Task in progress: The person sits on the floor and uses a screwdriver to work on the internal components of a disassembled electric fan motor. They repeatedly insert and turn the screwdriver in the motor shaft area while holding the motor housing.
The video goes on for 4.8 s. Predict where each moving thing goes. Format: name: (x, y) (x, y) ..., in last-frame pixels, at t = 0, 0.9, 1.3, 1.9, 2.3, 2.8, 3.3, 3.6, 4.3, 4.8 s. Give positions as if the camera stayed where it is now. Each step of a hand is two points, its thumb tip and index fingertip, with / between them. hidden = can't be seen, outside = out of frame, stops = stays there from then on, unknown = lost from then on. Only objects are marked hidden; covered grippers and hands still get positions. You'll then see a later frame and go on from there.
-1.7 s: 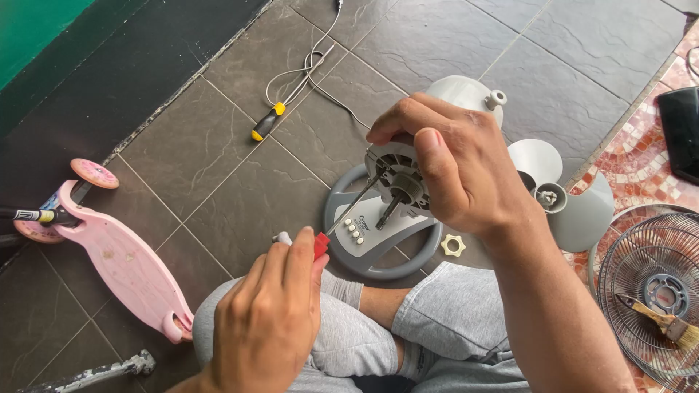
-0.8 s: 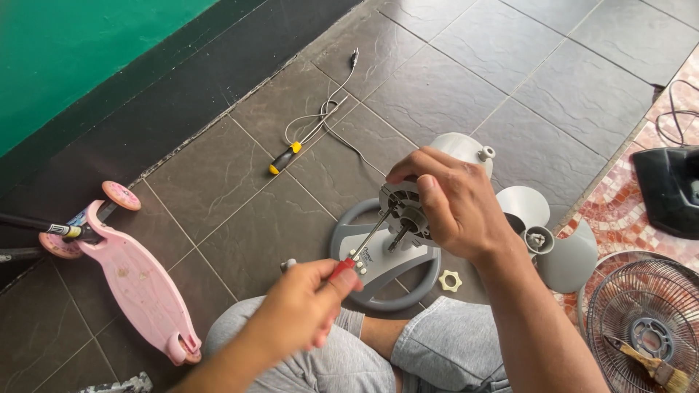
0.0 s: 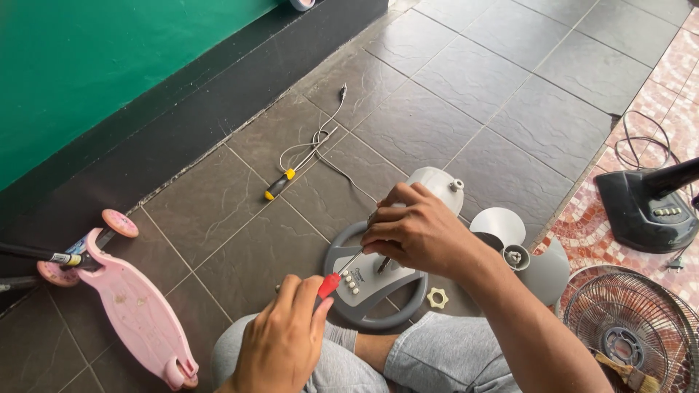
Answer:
left hand: (332, 303)/(321, 278) (307, 284)/(313, 293) (320, 290)/(315, 280) (322, 308)/(308, 280) (319, 320)/(308, 287) (309, 306)/(298, 282) (326, 320)/(295, 280) (312, 313)/(287, 276) (307, 325)/(300, 294) (313, 321)/(304, 294)

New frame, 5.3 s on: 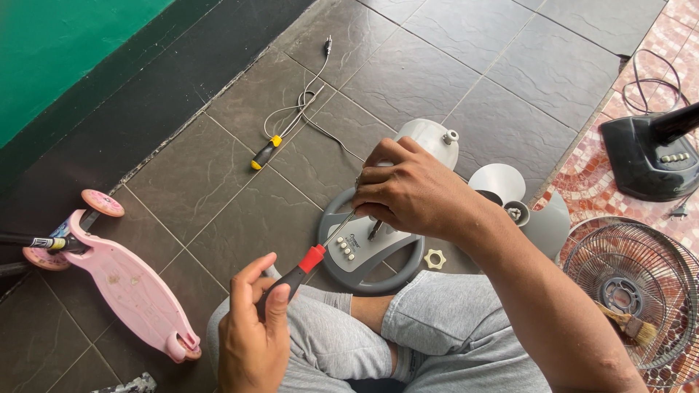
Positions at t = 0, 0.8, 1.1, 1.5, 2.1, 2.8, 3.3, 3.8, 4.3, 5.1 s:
red and black screwdriver: (312, 259) (321, 265) (322, 262) (322, 260) (323, 256) (321, 259) (318, 276) (337, 291) (332, 279) (345, 254)
gray fan motor housing with base: (398, 189) (405, 191) (405, 191) (405, 191) (405, 191) (405, 191) (405, 191) (405, 191) (405, 191) (399, 170)
left hand: (286, 283)/(268, 255) (304, 282)/(306, 270) (311, 295)/(297, 263) (301, 301)/(286, 270) (297, 286)/(277, 259) (315, 295)/(292, 262) (308, 298)/(308, 279) (336, 324)/(326, 290) (332, 309)/(323, 275) (337, 279)/(341, 251)
right hand: (358, 221)/(354, 207) (365, 272)/(350, 255) (351, 235)/(338, 225) (352, 231)/(341, 227) (357, 229)/(345, 224) (353, 226)/(344, 223) (339, 235)/(339, 237) (361, 257)/(352, 258) (359, 241)/(347, 242) (440, 121)/(453, 93)

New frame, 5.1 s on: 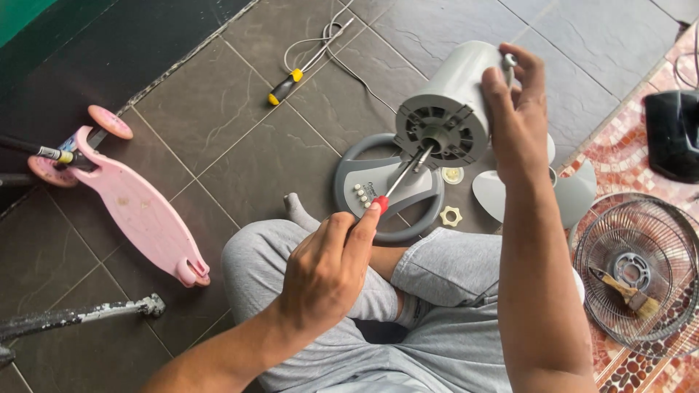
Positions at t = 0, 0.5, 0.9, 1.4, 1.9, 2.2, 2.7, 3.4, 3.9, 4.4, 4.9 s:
red and black screwdriver: (378, 205) (381, 201) (358, 193) (357, 198) (281, 116) (265, 119) (299, 169) (347, 226) (346, 216) (348, 207) (348, 206)
gray fan motor housing with base: (440, 126) (440, 126) (438, 126) (426, 123) (374, 72) (343, 84) (386, 114) (413, 146) (436, 128) (423, 129) (426, 131)
left hand: (366, 231)/(375, 201) (379, 225)/(375, 195) (356, 204)/(352, 184) (361, 213)/(345, 196) (282, 120)/(276, 120) (270, 127)/(267, 124) (303, 179)/(299, 164) (348, 244)/(346, 210) (344, 237)/(342, 199) (345, 230)/(345, 193) (345, 229)/(343, 191)
right hand: (490, 77)/(506, 49) (483, 78)/(500, 52) (480, 76)/(504, 52) (466, 70)/(484, 54) (417, 106)/(457, 72) (321, 147)/(358, 110) (363, 161)/(364, 140) (453, 161)/(449, 145) (460, 95)/(417, 95) (429, 79)/(401, 89) (433, 79)/(403, 92)

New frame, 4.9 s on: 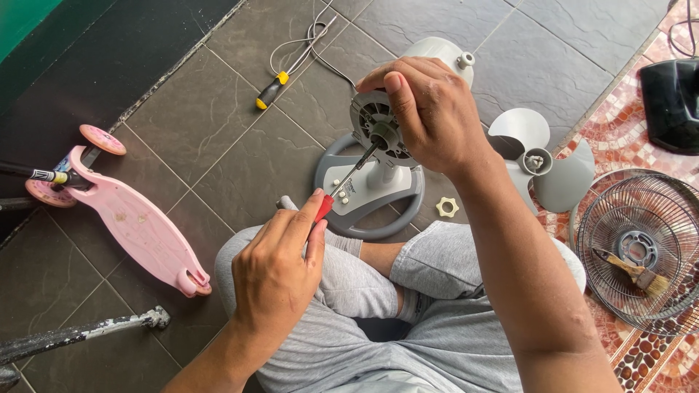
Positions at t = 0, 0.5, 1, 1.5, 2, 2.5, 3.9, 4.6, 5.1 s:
red and black screwdriver: (324, 206) (327, 206) (326, 203) (321, 203) (312, 200) (313, 204) (321, 215) (313, 215) (309, 202)
left hand: (324, 229)/(318, 192) (326, 227)/(319, 192) (326, 224)/(319, 189) (325, 217)/(314, 189) (317, 211)/(310, 197) (301, 198)/(326, 216) (321, 239)/(315, 199) (317, 230)/(309, 202) (301, 204)/(316, 204)
right hand: (391, 72)/(368, 87) (393, 71)/(369, 88) (393, 71)/(369, 89) (393, 92)/(369, 83) (391, 99)/(367, 81) (406, 101)/(377, 77) (493, 47)/(492, 35) (415, 33)/(417, 31) (412, 31)/(409, 29)

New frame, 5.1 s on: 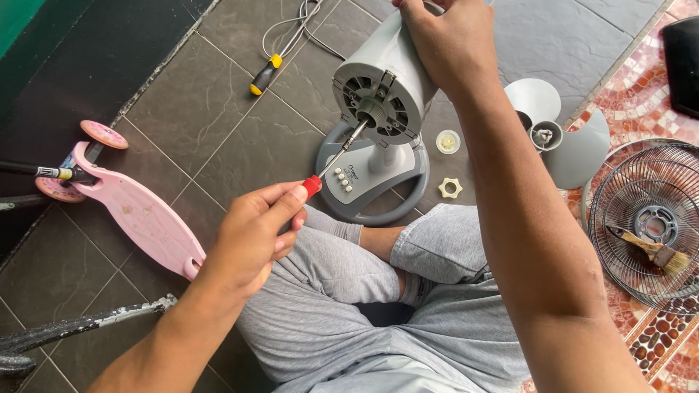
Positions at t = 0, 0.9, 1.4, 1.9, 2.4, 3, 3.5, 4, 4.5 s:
red and black screwdriver: (310, 187) (313, 195) (327, 200) (324, 198) (322, 195) (326, 200) stops
left hand: (301, 189)/(319, 189) (293, 182)/(332, 197) (311, 194)/(344, 202) (299, 205)/(329, 211) (310, 213)/(315, 207) (313, 220)/(321, 218) (294, 218)/(328, 224) (325, 238)/(298, 203) (297, 216)/(315, 207)
right hand: outside (510, 30)/(498, 30) (357, 156)/(337, 154) (352, 154)/(343, 156) (354, 153)/(341, 150) (355, 156)/(344, 157) (360, 155)/(346, 157) stops

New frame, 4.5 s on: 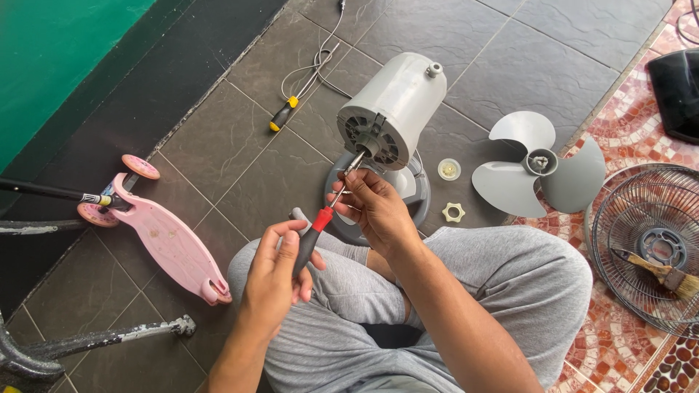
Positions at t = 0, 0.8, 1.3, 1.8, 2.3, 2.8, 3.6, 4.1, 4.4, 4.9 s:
left hand: (293, 231)/(312, 224) (296, 242)/(295, 226) (315, 254)/(297, 229) (314, 253)/(300, 227) (315, 253)/(302, 224) (309, 247)/(296, 223) (315, 251)/(298, 229) (303, 243)/(291, 223) (314, 252)/(296, 229) (300, 236)/(287, 218)

